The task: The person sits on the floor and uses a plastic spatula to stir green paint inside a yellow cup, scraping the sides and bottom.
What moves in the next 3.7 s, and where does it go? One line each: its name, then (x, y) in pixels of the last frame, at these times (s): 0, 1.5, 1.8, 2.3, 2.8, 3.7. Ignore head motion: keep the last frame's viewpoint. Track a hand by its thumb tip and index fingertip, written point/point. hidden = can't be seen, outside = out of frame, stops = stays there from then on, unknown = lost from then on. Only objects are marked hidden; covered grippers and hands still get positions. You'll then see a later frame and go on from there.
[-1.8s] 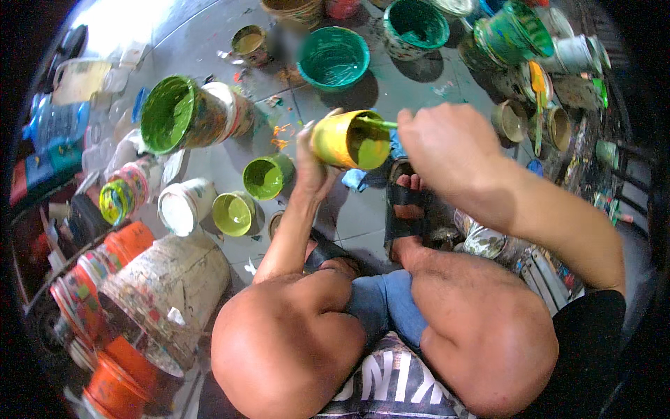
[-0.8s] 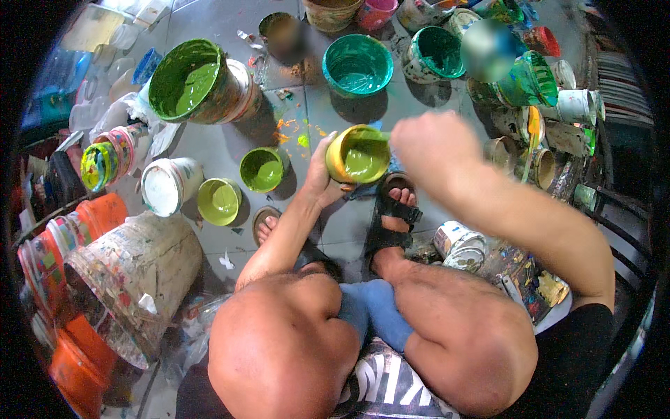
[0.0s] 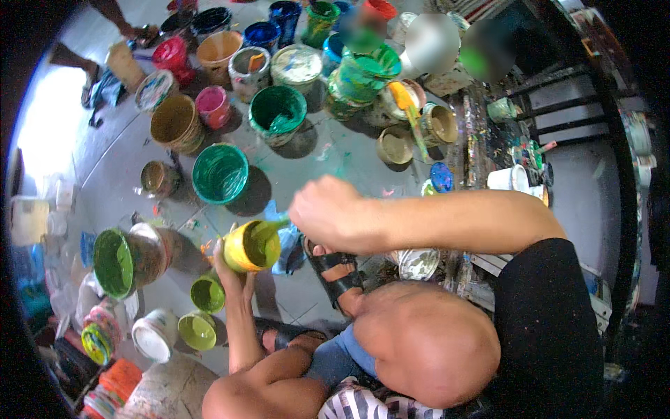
yellow paint cup: (251, 246) (275, 240) (270, 240) (261, 241) (238, 223) (244, 251)
green plastic spatula: (281, 223) (282, 218) (272, 225) (283, 233) (265, 191) (279, 253)
left hand: (220, 239)/(237, 224) (239, 242)/(259, 230) (239, 244)/(256, 236) (230, 245)/(248, 233) (205, 222)/(212, 204) (204, 239)/(228, 221)
right hand: (313, 235)/(317, 232) (316, 217)/(316, 213) (303, 221)/(305, 215) (316, 220)/(320, 215) (288, 191)/(303, 181) (305, 254)/(316, 239)

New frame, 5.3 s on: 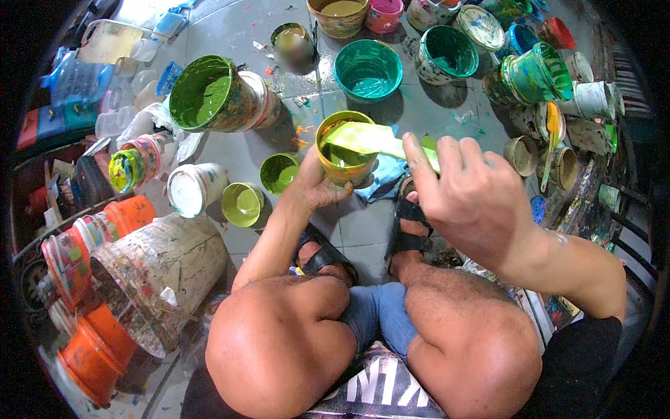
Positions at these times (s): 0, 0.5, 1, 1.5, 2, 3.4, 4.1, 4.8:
yellow paint cup: (347, 148) (358, 159) (369, 159) (360, 170) (365, 161) (345, 138) (336, 131) (330, 126)
green plastic spatula: (389, 146) (395, 140) (380, 175) (391, 144) (378, 181) (384, 181) (393, 150) (390, 126)
left hand: (332, 127)/(367, 135) (332, 132)/(360, 137) (343, 133)/(369, 137) (334, 141)/(359, 146) (342, 139)/(363, 144) (307, 113)/(333, 105) (301, 98)/(328, 114) (310, 103)/(344, 109)
right hand: (435, 193)/(434, 145) (432, 180)/(426, 153) (401, 184)/(399, 171) (403, 192)/(411, 183) (406, 206)/(408, 193) (402, 187)/(423, 216) (443, 167)/(439, 154) (453, 178)/(459, 154)

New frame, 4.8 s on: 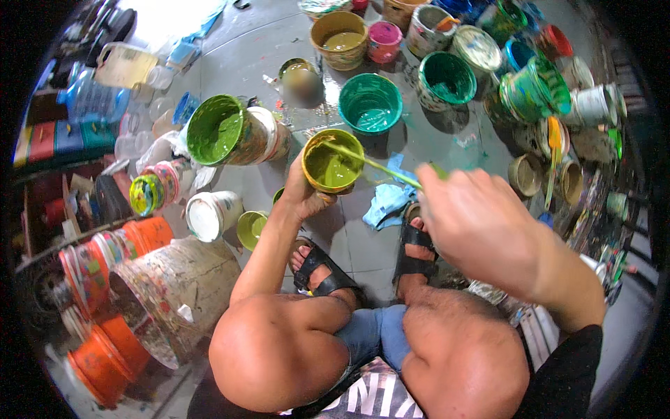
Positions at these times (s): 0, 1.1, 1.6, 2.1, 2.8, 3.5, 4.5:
yellow paint cup: (333, 161) (341, 165) (354, 165) (348, 159) (361, 172) (343, 166) (350, 174)
green plastic spatula: (379, 168) (368, 179) (397, 163) (402, 133) (407, 139) (337, 178) (348, 196)
left hand: (314, 141)/(346, 145) (312, 140)/(343, 137) (323, 143)/(350, 145) (310, 145)/(345, 140) (331, 141)/(360, 143) (315, 141)/(345, 143) (322, 149)/(348, 157)
right hand: (438, 213)/(445, 189) (400, 220)/(402, 209) (424, 187)/(438, 165) (455, 86)/(427, 82) (359, 115)/(380, 151) (394, 121)/(407, 166) (394, 186)/(420, 194)

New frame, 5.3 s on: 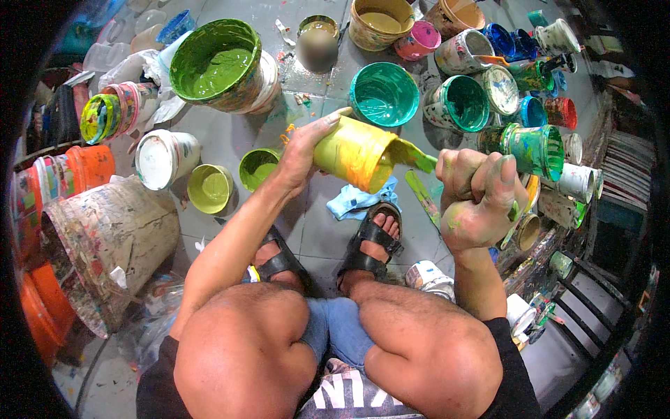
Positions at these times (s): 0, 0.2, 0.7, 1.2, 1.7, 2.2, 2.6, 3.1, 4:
yellow paint cup: (354, 153) (348, 160) (360, 159) (346, 149) (353, 152) (349, 155) (358, 152) (353, 153) (343, 143)
green plastic spatula: (423, 160) (418, 183) (404, 183) (405, 167) (402, 186) (409, 189) (393, 204) (433, 179) (396, 226)
left hand: (330, 120)/(347, 115) (325, 121)/(345, 120) (345, 122)/(357, 122) (316, 113)/(340, 110) (325, 119)/(339, 118) (323, 120)/(336, 120) (327, 111)/(343, 114) (326, 120)/(341, 123) (313, 105)/(332, 109)
right hand: (512, 153)/(486, 193) (514, 158)/(487, 194) (465, 214)/(446, 226) (494, 152)/(477, 178) (491, 210)/(452, 227) (483, 212)/(451, 216) (492, 250)/(449, 248) (523, 233)/(475, 239) (495, 206)/(455, 229)

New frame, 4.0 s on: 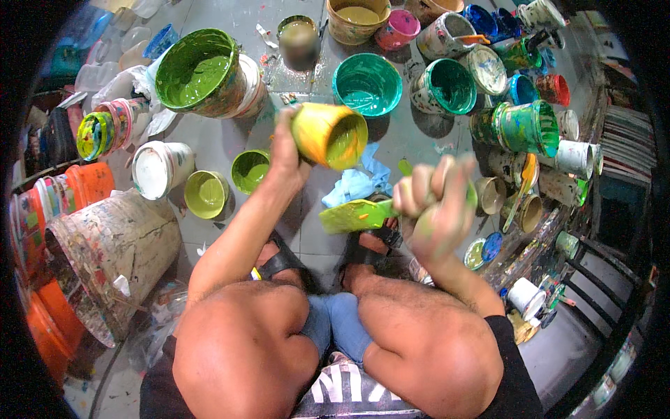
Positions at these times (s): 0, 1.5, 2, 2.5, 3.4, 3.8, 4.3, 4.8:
yellow paint cup: (329, 136) (343, 154) (348, 160) (348, 167) (350, 172) (353, 166) (350, 166) (342, 165)
green plastic spatula: (381, 211) (367, 179) (359, 191) (356, 194) (364, 188) (386, 159) (402, 157) (387, 157)
left hand: (296, 102)/(315, 104) (325, 119)/(356, 126) (333, 120)/(363, 133) (333, 126)/(366, 141) (333, 141)/(362, 154) (326, 136)/(355, 144) (327, 136)/(357, 143) (319, 137)/(351, 147)
right hand: (481, 179)/(444, 209) (402, 187)/(408, 207) (399, 210)/(400, 225) (410, 195)/(421, 216) (396, 186)/(395, 208) (446, 120)/(431, 158) (474, 115)/(457, 155) (463, 121)/(444, 157)

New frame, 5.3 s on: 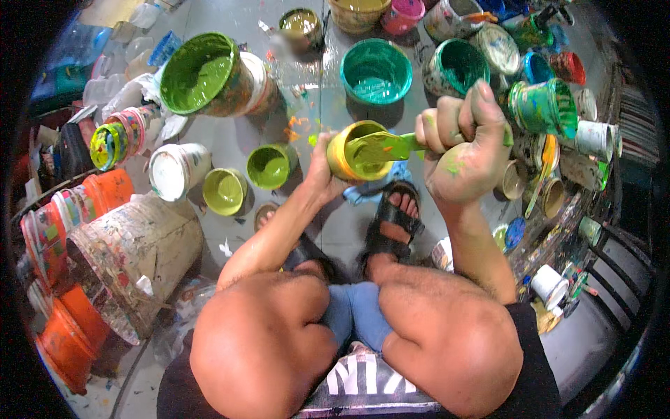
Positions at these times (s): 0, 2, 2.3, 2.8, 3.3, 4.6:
yellow paint cup: (359, 152) (346, 167) (332, 160) (349, 157) (344, 155) (343, 156)
green plastic spatula: (402, 145) (371, 161) (382, 158) (377, 156) (380, 148) (382, 148)
left hand: (325, 129)/(361, 135) (332, 143)/(362, 145) (319, 140)/(352, 139) (323, 132)/(353, 131) (318, 133)/(346, 133) (318, 134)/(347, 133)
right hand: (402, 138)/(402, 172) (396, 131)/(382, 152) (366, 135)/(358, 151) (397, 107)/(388, 150) (401, 113)/(394, 154) (395, 115)/(383, 147)

